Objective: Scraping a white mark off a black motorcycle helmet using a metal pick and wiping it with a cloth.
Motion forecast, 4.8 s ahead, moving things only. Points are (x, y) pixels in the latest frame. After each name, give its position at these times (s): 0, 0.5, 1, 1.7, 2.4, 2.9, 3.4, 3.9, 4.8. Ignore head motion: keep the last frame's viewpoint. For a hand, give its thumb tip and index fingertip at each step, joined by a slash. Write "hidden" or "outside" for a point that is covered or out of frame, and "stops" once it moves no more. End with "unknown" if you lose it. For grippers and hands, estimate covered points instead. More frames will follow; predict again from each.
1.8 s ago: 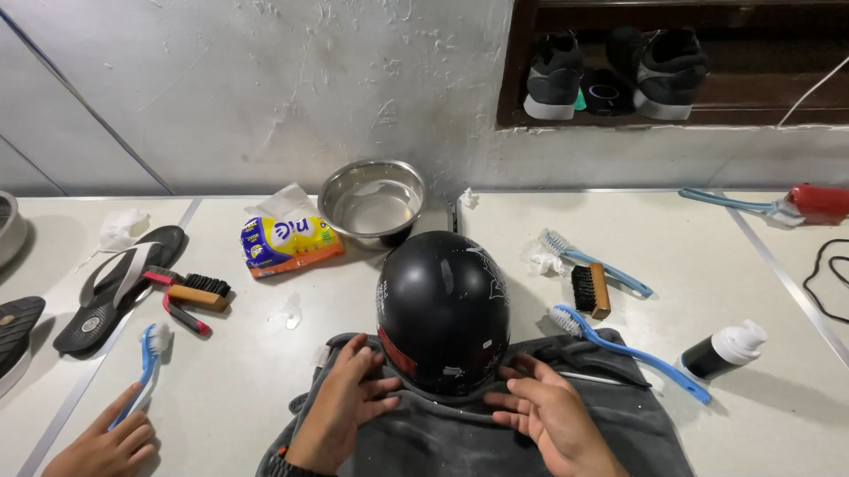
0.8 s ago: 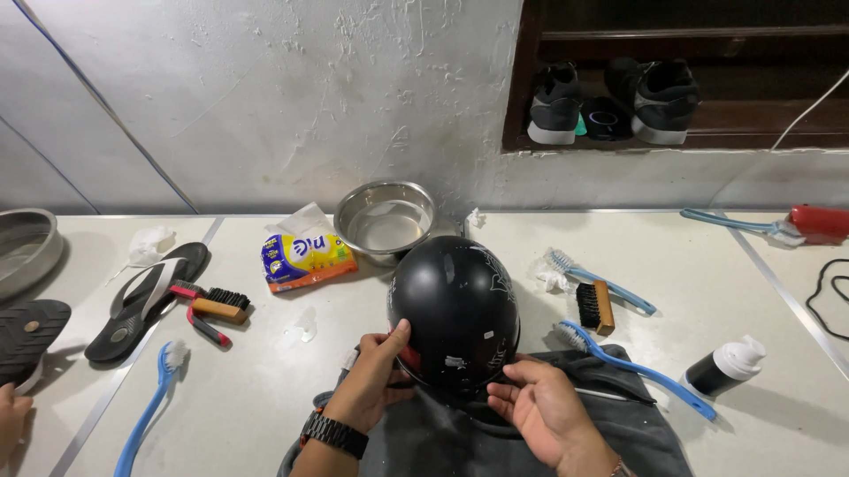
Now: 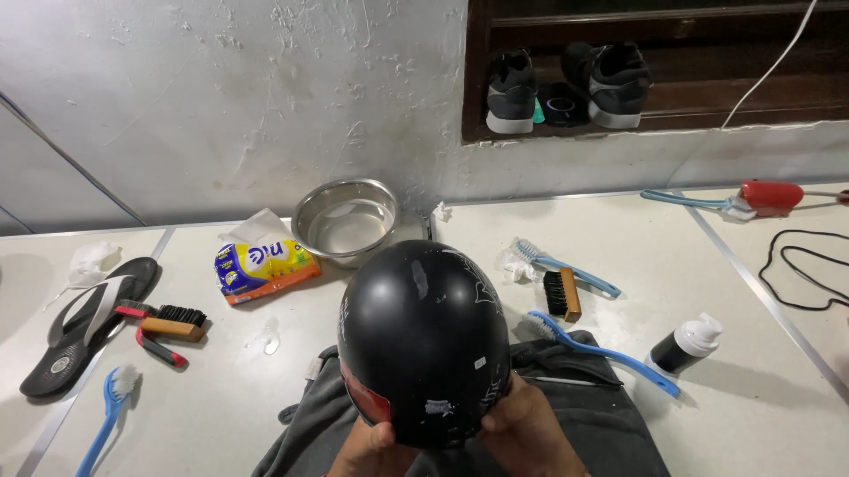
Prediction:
metal pick with white handle: (568, 380) (551, 376) (530, 376) (483, 452) (533, 406) (526, 403) stops
left hand: (393, 424)/(421, 353) (396, 426)/(415, 371) (400, 429)/(421, 376) (400, 423)/(423, 372) (400, 426)/(422, 372) (401, 425)/(423, 373) (404, 424)/(424, 376) stops
right hand: (485, 425)/(459, 376) (552, 388)/(548, 374) (547, 386)/(542, 375) (507, 465)/(500, 446) (499, 403)/(515, 396) (491, 398)/(505, 398) (490, 394)/(506, 396) stops

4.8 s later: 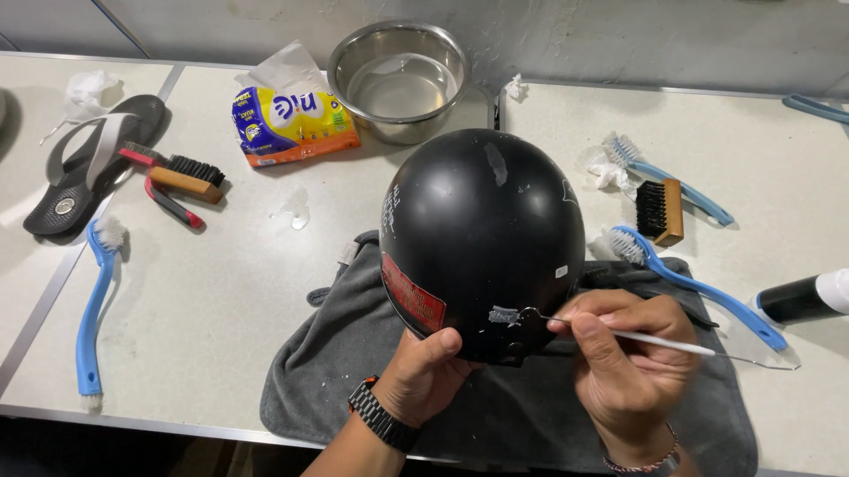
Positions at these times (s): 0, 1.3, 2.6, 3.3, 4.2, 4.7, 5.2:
metal pick with white handle: (655, 341) (654, 338) (652, 339) (645, 328) (651, 329) (663, 325) (656, 337)
right hand: (582, 316)/(604, 326) (584, 315)/(606, 324) (582, 312)/(605, 325) (567, 305)/(589, 316) (569, 302)/(594, 314) (580, 303)/(607, 317) (567, 311)/(594, 324)

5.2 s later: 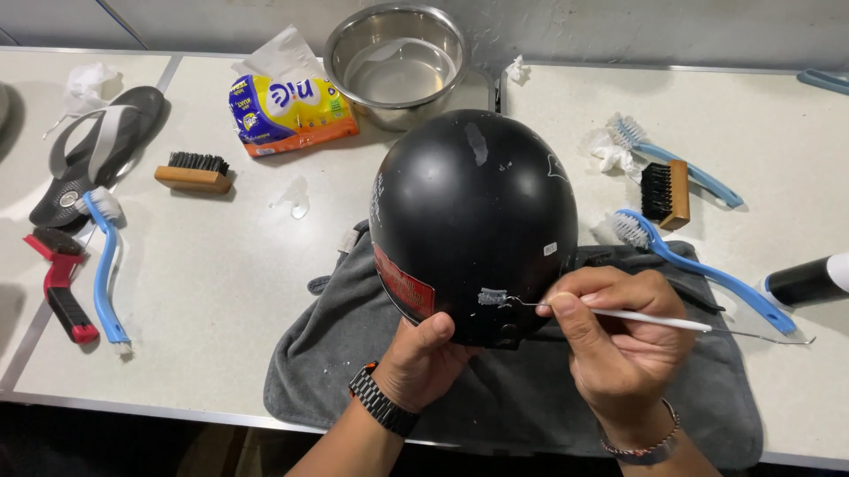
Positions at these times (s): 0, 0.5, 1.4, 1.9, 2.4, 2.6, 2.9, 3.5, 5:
metal pick with white handle: (653, 319) (650, 318) (653, 307) (648, 310) (651, 310) (658, 303) (653, 304) (656, 313) (666, 316)
right hand: (563, 295)/(590, 307) (563, 294)/(590, 306) (567, 285)/(594, 300) (560, 290)/(588, 302) (562, 287)/(594, 299) (566, 280)/(597, 295) (562, 279)/(593, 292) (560, 287)/(596, 300) (574, 293)/(608, 303)

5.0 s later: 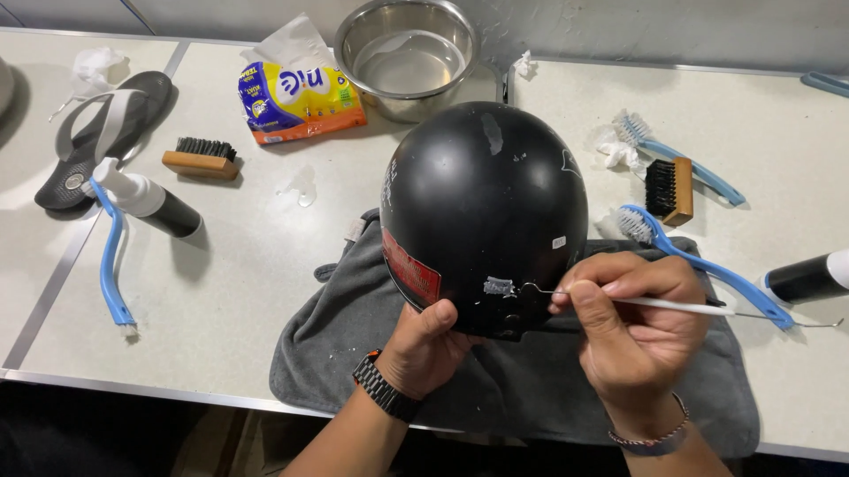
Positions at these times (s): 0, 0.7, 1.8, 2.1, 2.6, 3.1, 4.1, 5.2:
metal pick with white handle: (673, 305) (668, 309) (659, 320) (660, 320) (658, 321) (657, 319) (654, 313) (650, 303)
right hand: (581, 282)/(615, 292) (577, 280)/(610, 296) (564, 286)/(603, 299) (568, 285)/(607, 298) (565, 283)/(602, 299) (564, 282)/(603, 297) (560, 281)/(600, 296) (573, 279)/(606, 296)

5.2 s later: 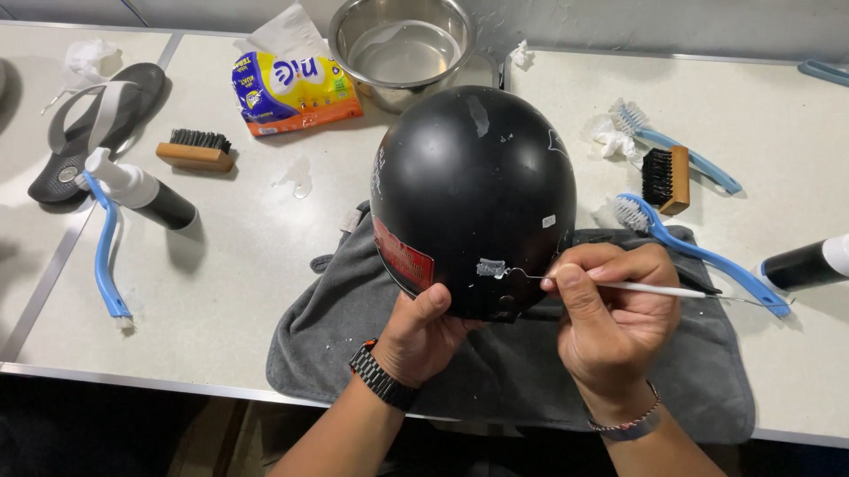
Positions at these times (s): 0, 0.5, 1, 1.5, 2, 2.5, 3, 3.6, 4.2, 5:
metal pick with white handle: (646, 289) (643, 285) (639, 271) (639, 272) (629, 272) (634, 264) (631, 263) (621, 265) (627, 276) (616, 275)
right hand: (569, 266)/(602, 282) (561, 261)/(596, 277) (568, 257)/(595, 269) (561, 253)/(589, 267) (546, 253)/(575, 266) (559, 252)/(587, 264) (549, 246)/(583, 261) (543, 252)/(574, 265) (546, 257)/(581, 268) (530, 257)/(567, 269)

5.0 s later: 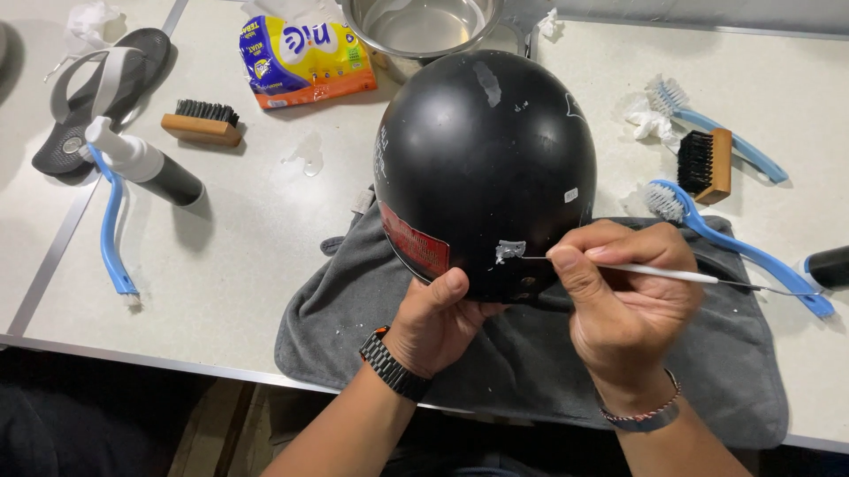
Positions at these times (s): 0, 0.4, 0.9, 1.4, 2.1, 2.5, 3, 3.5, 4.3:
black motorcycle helmet: (484, 178) (482, 174) (481, 172) (477, 171) (466, 156) (460, 128) (450, 178) (439, 192) (418, 137)
metal pick with white handle: (658, 272) (641, 282) (634, 305) (682, 295) (645, 325) (764, 310) (725, 273) (703, 246) (671, 205)
black toothbrush: (699, 258) (699, 258) (699, 258) (699, 258) (699, 258) (699, 258) (715, 252) (765, 116) (780, 131)
long blue brush with white bristles: (740, 248) (740, 248) (740, 248) (740, 248) (740, 248) (740, 248) (740, 248) (740, 248) (766, 214)
left hand: (464, 275)/(490, 231) (440, 263)/(487, 229) (473, 288)/(482, 226) (466, 285)/(476, 227) (440, 257)/(460, 212) (405, 230)/(425, 176) (399, 291)/(421, 222) (383, 303)/(399, 211) (314, 324)/(339, 176)
right hand: (560, 248)/(601, 262) (545, 282)/(581, 287) (570, 306)/(594, 313) (642, 295)/(648, 296) (596, 343)/(612, 348) (712, 298)/(706, 286) (705, 267)/(697, 258) (771, 160)/(766, 163) (670, 210)/(666, 195)

